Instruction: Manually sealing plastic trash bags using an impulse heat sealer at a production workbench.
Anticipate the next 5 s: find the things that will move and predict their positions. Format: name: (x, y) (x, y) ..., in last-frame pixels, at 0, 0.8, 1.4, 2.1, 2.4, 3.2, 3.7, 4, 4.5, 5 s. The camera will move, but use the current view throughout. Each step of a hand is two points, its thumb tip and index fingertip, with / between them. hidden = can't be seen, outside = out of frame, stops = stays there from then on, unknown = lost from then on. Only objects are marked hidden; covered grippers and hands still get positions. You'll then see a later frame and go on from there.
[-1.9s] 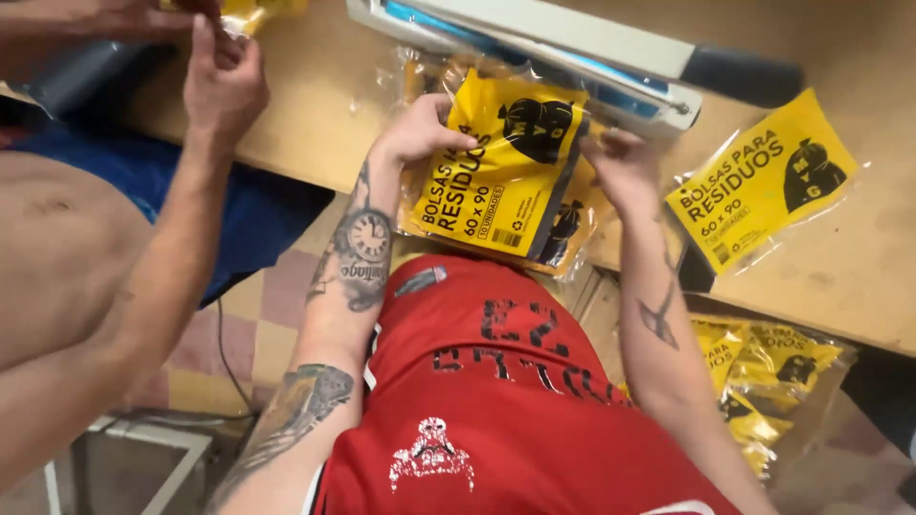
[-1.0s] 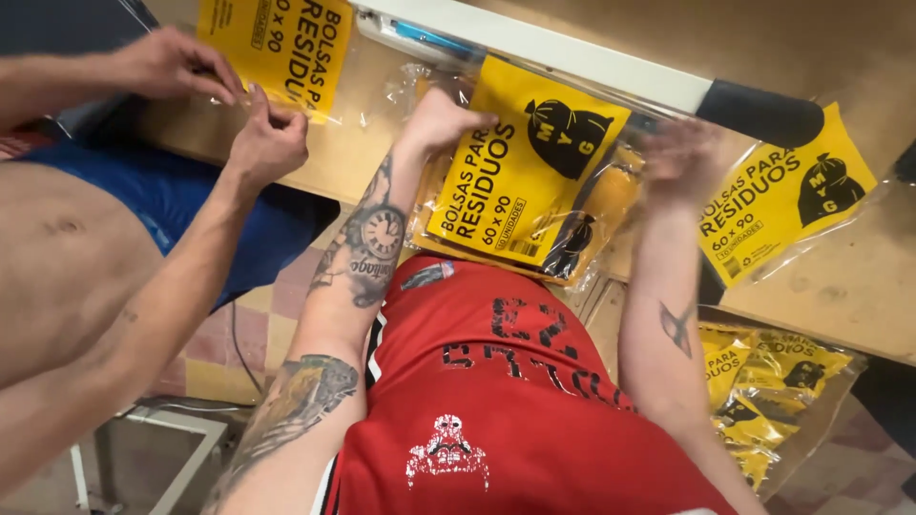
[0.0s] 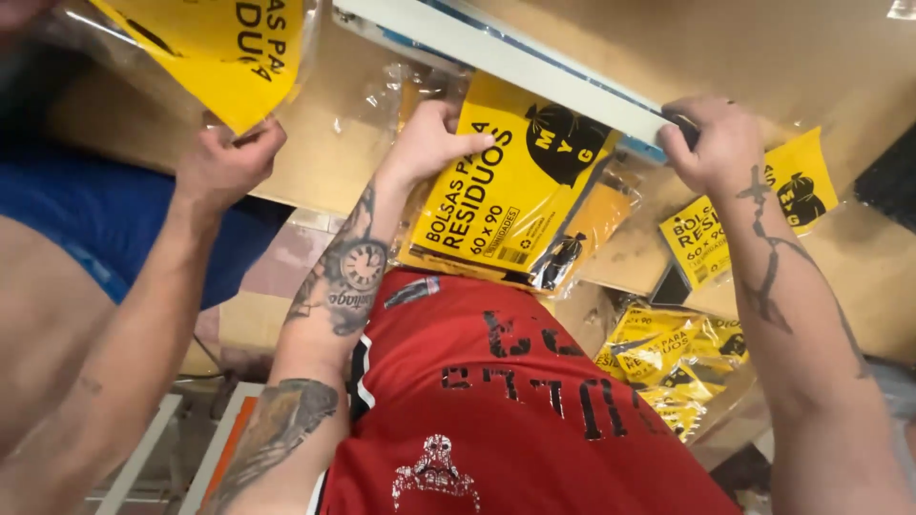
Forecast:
white impulse heat sealer with black handle: (522, 69) (523, 76) (547, 65) (547, 65) (547, 65) (547, 65) (547, 65) (547, 65) (547, 65) (523, 50)
yellow 60x90 trash bag pack: (512, 179) (499, 157) (507, 257) (728, 345) stops
yellow 60x90 trash bag pack: (744, 212) (744, 212) (744, 212) (744, 212) (728, 182) (526, 263) (505, 169) (508, 171) (514, 157) (507, 152)
left hand: (494, 139)/(486, 130) (496, 138)/(474, 146) (633, 388)/(643, 382) (588, 360)/(589, 334) (511, 362)/(505, 334) (484, 220)/(497, 208) (475, 119)/(460, 82) (480, 132)/(467, 81) (486, 103)/(481, 84) (480, 110)/(434, 84)
right hand: (667, 126)/(662, 116) (687, 134)/(703, 139) (672, 406)/(655, 387) (708, 286)/(719, 281) (708, 177)/(719, 189) (594, 255)/(596, 253) (635, 134)/(623, 161) (631, 135)/(622, 159) (647, 126)/(631, 159) (663, 106)/(657, 126)

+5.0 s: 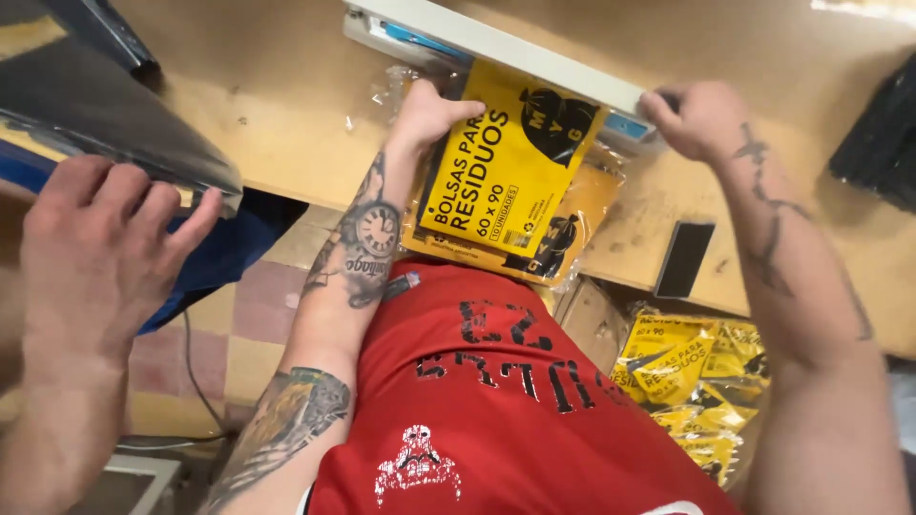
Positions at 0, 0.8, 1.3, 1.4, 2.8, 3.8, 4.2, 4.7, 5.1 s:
white impulse heat sealer with black handle: (515, 69) (521, 66) (502, 54) (499, 45) (542, 49) (542, 49) (542, 49) (520, 68) (509, 70)
yellow 60x90 trash bag pack: (508, 160) (526, 156) (502, 147) (488, 144) (740, 359) stops
yellow 60x90 trash bag pack: hidden hidden hidden hidden (482, 228) (502, 154) (506, 145) (506, 155) (509, 154)
left hand: (483, 107)/(442, 96) (487, 139)/(482, 128) (490, 135)/(452, 99) (487, 136)/(457, 103) (584, 342)/(587, 328) (451, 78)/(451, 78) (466, 87)/(456, 68) (473, 87)/(447, 76) (498, 123)/(496, 120)
right hand: (640, 96)/(638, 119) (643, 99)/(640, 107) (630, 96)/(643, 104) (640, 92)/(672, 101) (618, 270)/(617, 268) (583, 124)/(573, 132) (684, 131)/(659, 122) (647, 91)/(647, 109) (648, 99)/(639, 100)

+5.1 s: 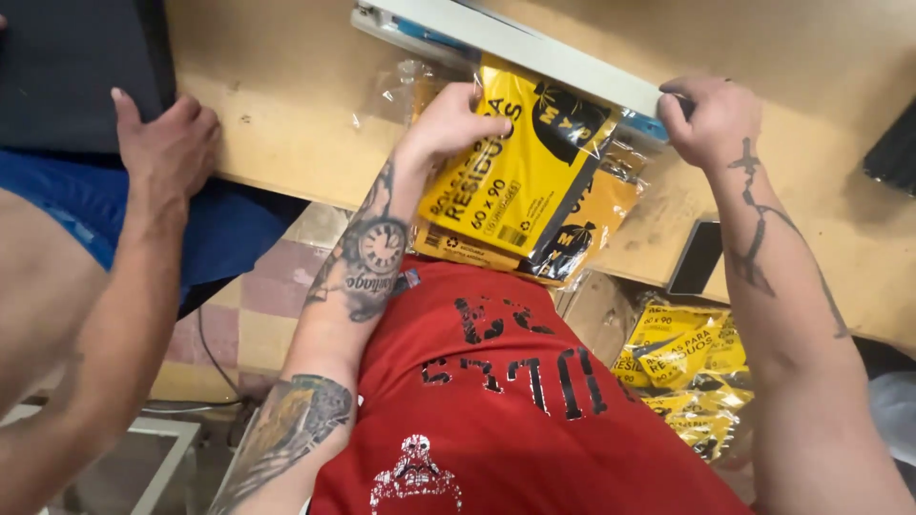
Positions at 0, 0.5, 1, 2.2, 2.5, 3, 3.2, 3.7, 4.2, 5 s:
yellow 60x90 trash bag pack: (518, 160) (513, 165) (517, 159) (781, 443) (766, 352) stops
yellow 60x90 trash bag pack: hidden hidden hidden hidden hidden (755, 57) (755, 57) outside (615, 249) (519, 140)
left hand: (507, 132)/(505, 127) (508, 122)/(476, 99) (510, 115)/(498, 108) (712, 343)/(727, 330) (633, 348)/(640, 319) (524, 301)/(518, 275) (489, 271)/(482, 250) (506, 242)/(505, 220) (575, 237)/(571, 204) (479, 81)/(463, 57)
right hand: (669, 100)/(660, 98) (660, 92)/(651, 96) (659, 87)/(654, 101) outside (804, 408)/(794, 410) (756, 123)/(743, 140) (780, 60)/(749, 77) outside (665, 272)/(682, 249) (817, 95)/(805, 71)

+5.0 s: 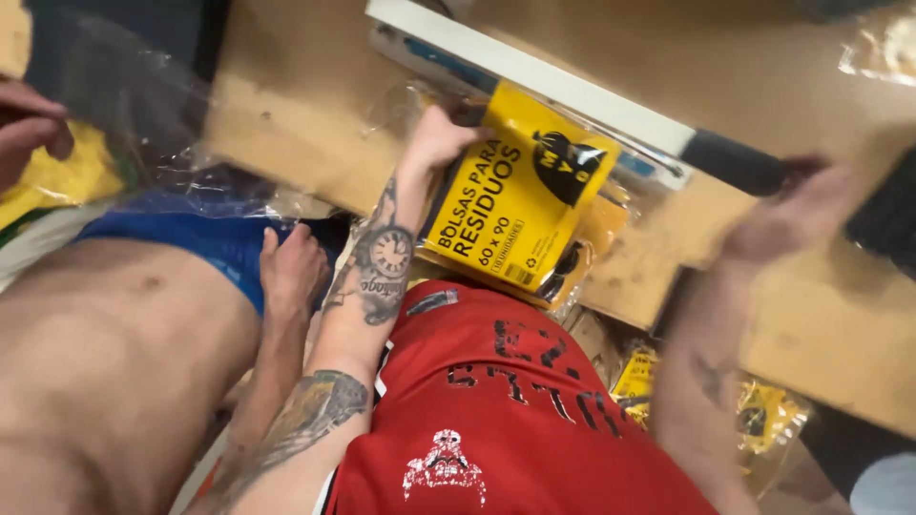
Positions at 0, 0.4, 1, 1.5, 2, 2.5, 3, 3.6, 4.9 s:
white impulse heat sealer with black handle: (551, 103) (525, 96) (536, 103) (534, 99) (568, 110) stops
yellow 60x90 trash bag pack: (522, 186) (521, 192) (519, 196) (518, 198) (512, 176) (601, 370) (751, 448) hidden (759, 405)
stack of orange 90x120 trash bag packs: (584, 246) (584, 246) (584, 246) (584, 246) (584, 246) (584, 246) (584, 246) (584, 246) (545, 217)
left hand: (491, 133)/(478, 111) (493, 121)/(459, 114) (494, 153)/(469, 133) (495, 151)/(473, 136) (510, 171)/(503, 125) (674, 411)/(673, 403) (645, 418)/(650, 403) (513, 349)/(508, 327) (469, 185)/(434, 164)
right hand: (786, 170)/(777, 149) (660, 139)/(655, 160) (659, 144)/(653, 155) (657, 145)/(647, 149) (751, 199)/(769, 179) (695, 479)/(681, 449) (780, 497)/outside (559, 312)/(568, 311) (561, 212)/(580, 216)

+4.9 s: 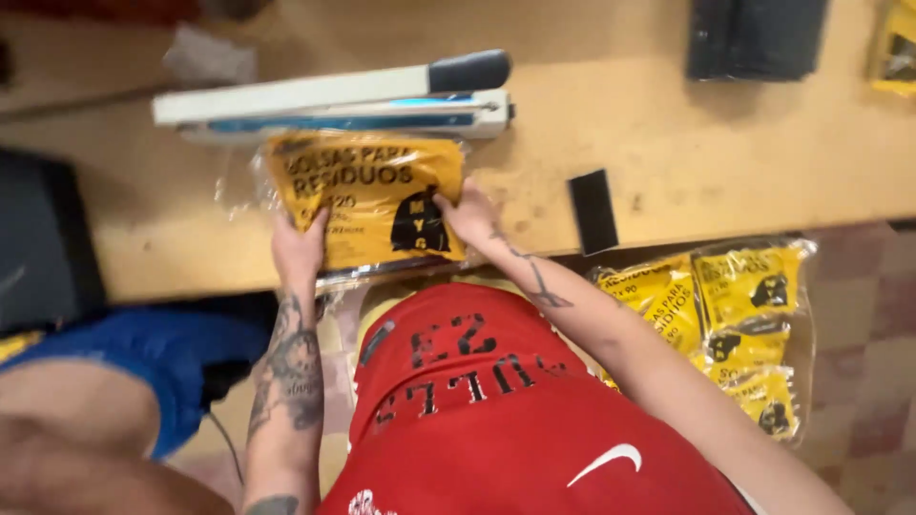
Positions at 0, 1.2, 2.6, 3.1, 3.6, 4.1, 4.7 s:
yellow 60x90 trash bag pack: hidden outside (374, 220) (365, 204) (379, 191) (369, 185) (352, 183)
stack of orange 90x120 trash bag packs: (372, 200) (414, 218) stops
left hand: (332, 211)/(300, 209) (504, 211)/(486, 197) (294, 171)/(306, 169) (289, 140)/(298, 137) (343, 157)/(324, 146) (318, 142)/(319, 149) (345, 176)/(343, 173)
right hand: (427, 194)/(455, 190) (677, 28)/outside (435, 160)/(439, 156) (427, 137)/(422, 135) (449, 110)/(451, 113) (456, 68)/(480, 82) (449, 86)/(468, 103)

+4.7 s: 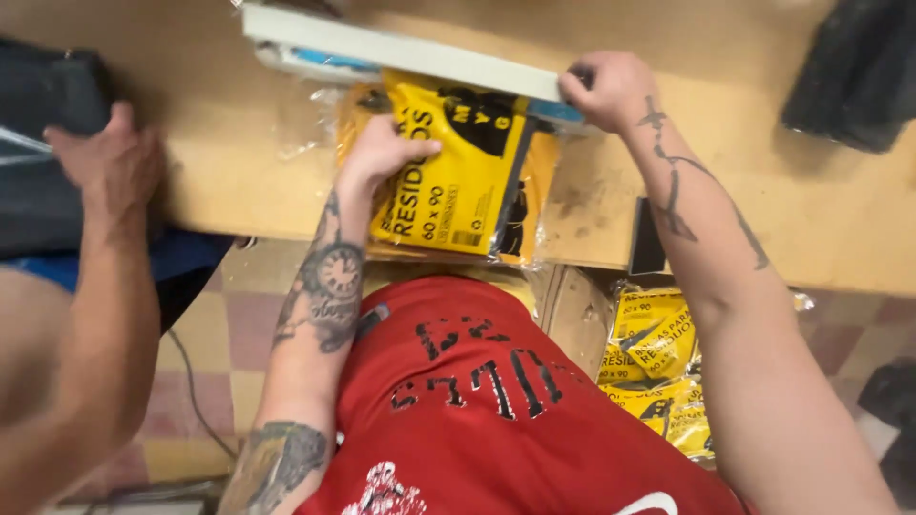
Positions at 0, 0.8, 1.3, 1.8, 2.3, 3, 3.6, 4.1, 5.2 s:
white impulse heat sealer with black handle: (422, 69) (440, 76) (450, 52) stops
yellow 60x90 trash bag pack: (451, 164) (460, 159) (445, 160) (619, 318) (666, 356) (757, 336) (758, 312) stops
yellow 60x90 trash bag pack: hidden hidden hidden outside outside outside outside outside (754, 35)
left hand: (438, 151)/(433, 145) (443, 146)/(414, 123) (446, 163)/(437, 137) (649, 325)/(664, 302) (778, 370)/(790, 361) (540, 294)/(534, 294) (435, 302)/(420, 283) (401, 306)/(391, 297) (319, 307)/(315, 308)
right hand: (562, 74)/(568, 96) (570, 74)/(570, 91) (677, 153)/(694, 135) (643, 352)/(662, 340) (677, 414)/(672, 410) (765, 380)/(788, 400) (607, 325)/(607, 315) (662, 154)/(666, 156) (760, 27)/(777, 36)

